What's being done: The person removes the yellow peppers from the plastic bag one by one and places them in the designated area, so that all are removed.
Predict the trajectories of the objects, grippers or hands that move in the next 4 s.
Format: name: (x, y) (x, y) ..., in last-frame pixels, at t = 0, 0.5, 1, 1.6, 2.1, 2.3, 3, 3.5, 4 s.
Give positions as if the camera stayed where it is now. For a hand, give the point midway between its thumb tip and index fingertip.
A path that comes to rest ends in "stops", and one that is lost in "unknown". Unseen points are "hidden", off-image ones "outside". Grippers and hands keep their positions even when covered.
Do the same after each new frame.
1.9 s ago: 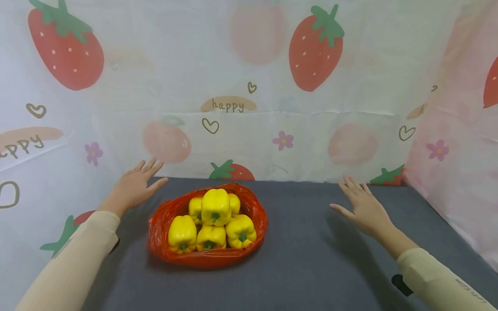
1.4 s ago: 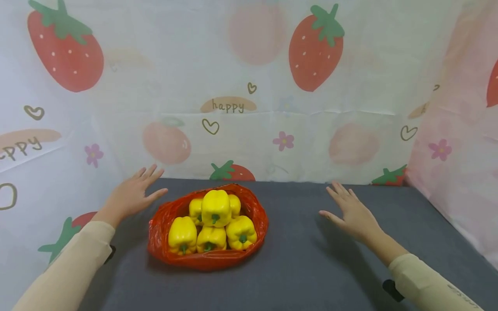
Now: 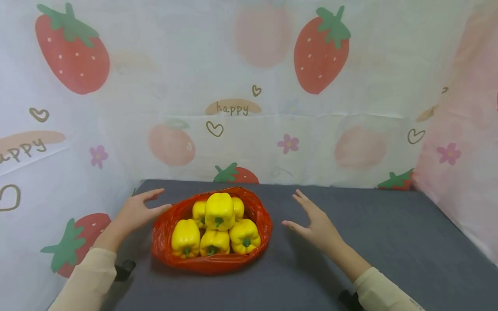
left hand: (172, 195) (171, 200) (168, 204) stops
right hand: (283, 206) (275, 206) (264, 207) (245, 207) (236, 207) (233, 207) (220, 201) stops

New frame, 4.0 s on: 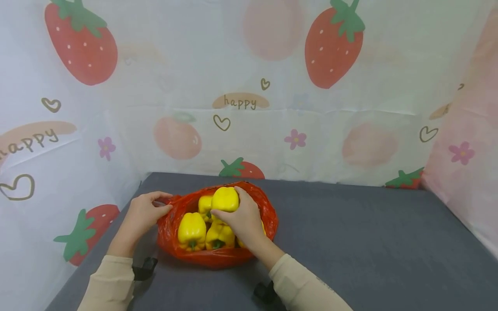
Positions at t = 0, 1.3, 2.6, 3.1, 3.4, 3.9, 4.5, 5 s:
yellow bell pepper: (225, 205) (245, 201) (273, 197) (288, 195) (296, 197) (303, 198) (311, 199) (314, 202)
right hand: (222, 194) (241, 192) (269, 189) (282, 187) (289, 188) (298, 188) (304, 189) (308, 192)

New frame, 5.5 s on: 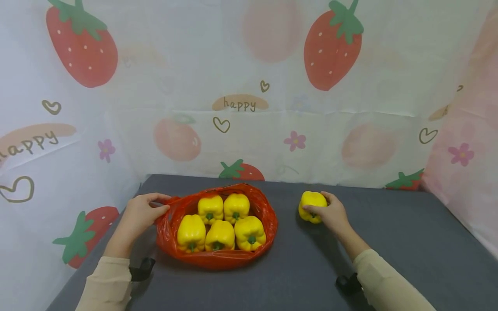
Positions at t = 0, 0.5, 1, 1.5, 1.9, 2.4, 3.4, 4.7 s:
right hand: (306, 195) (307, 197) (306, 199) (306, 198) (306, 198) (306, 198) (299, 193) (270, 203)

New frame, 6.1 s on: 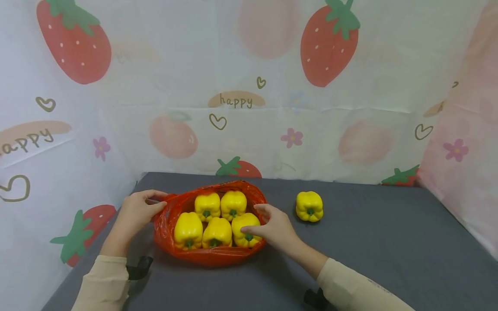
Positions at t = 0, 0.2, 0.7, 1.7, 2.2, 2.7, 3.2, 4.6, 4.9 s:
yellow bell pepper: (247, 230) (247, 230) (247, 230) (246, 230) (247, 224) (251, 222) (256, 221) (291, 217) (299, 217)
right hand: (245, 211) (244, 213) (241, 216) (240, 218) (242, 209) (246, 208) (252, 206) (285, 203) (292, 202)

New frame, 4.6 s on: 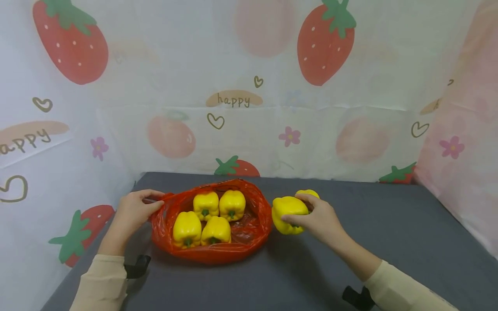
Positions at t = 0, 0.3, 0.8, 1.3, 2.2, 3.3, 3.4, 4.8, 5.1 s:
yellow bell pepper: (289, 215) (297, 215) (307, 213) (316, 213) (331, 205) (349, 202) stops
right hand: (284, 201) (290, 200) (300, 199) (308, 199) (324, 192) (341, 189) (342, 188) (342, 188) (341, 192)

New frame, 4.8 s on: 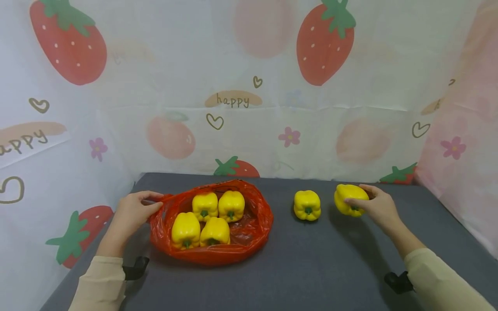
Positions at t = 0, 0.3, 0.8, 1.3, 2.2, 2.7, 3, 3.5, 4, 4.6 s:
yellow bell pepper: (351, 200) (350, 204) (348, 206) (345, 206) stops
right hand: (342, 189) (341, 192) (338, 194) (335, 194) (335, 196) (334, 196) (334, 196) (336, 191) (324, 190) (295, 195)

